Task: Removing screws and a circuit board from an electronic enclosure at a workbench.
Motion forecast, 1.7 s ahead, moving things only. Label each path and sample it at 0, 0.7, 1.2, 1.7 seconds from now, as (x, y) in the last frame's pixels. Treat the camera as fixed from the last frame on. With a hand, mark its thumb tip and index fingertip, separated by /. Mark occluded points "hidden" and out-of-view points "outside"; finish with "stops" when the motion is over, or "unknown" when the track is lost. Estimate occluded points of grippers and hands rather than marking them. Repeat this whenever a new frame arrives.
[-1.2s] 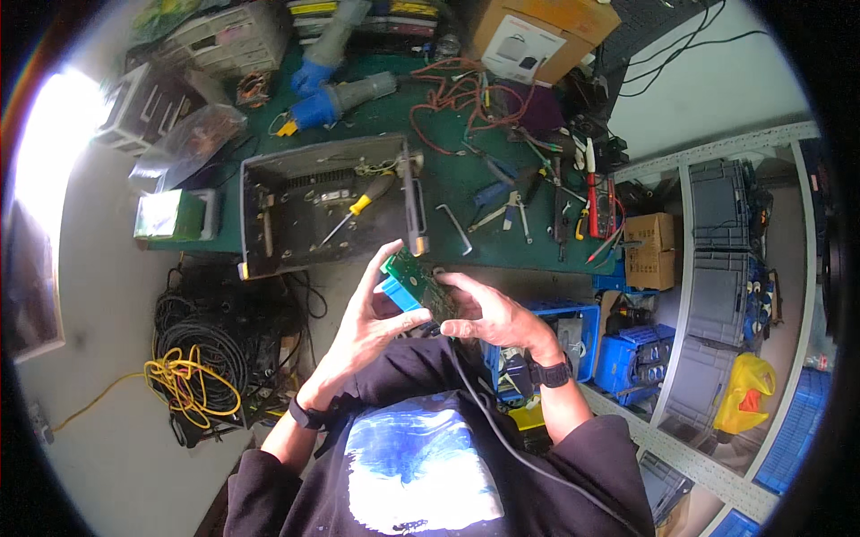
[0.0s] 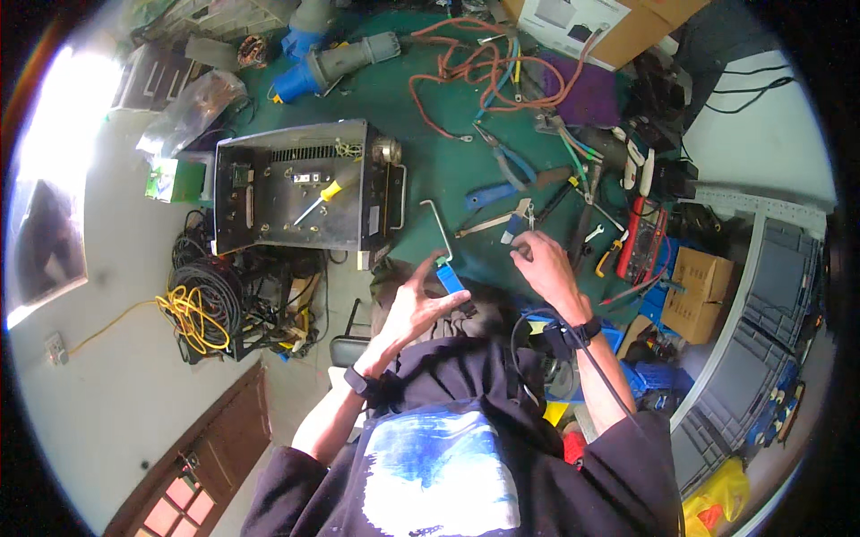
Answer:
green circuit board with blue component: (450, 281) (425, 289) (420, 287) (462, 271)
silver U-shaped metal handle: (441, 228) (441, 228) (433, 196) (437, 195)
left hand: (470, 299)/(442, 254) (447, 304)/(417, 264) (440, 299)/(410, 260) (479, 290)/(452, 245)
right hand: (514, 253)/(519, 245) (451, 273)/(446, 254) (444, 229)/(443, 227) (533, 259)/(539, 255)

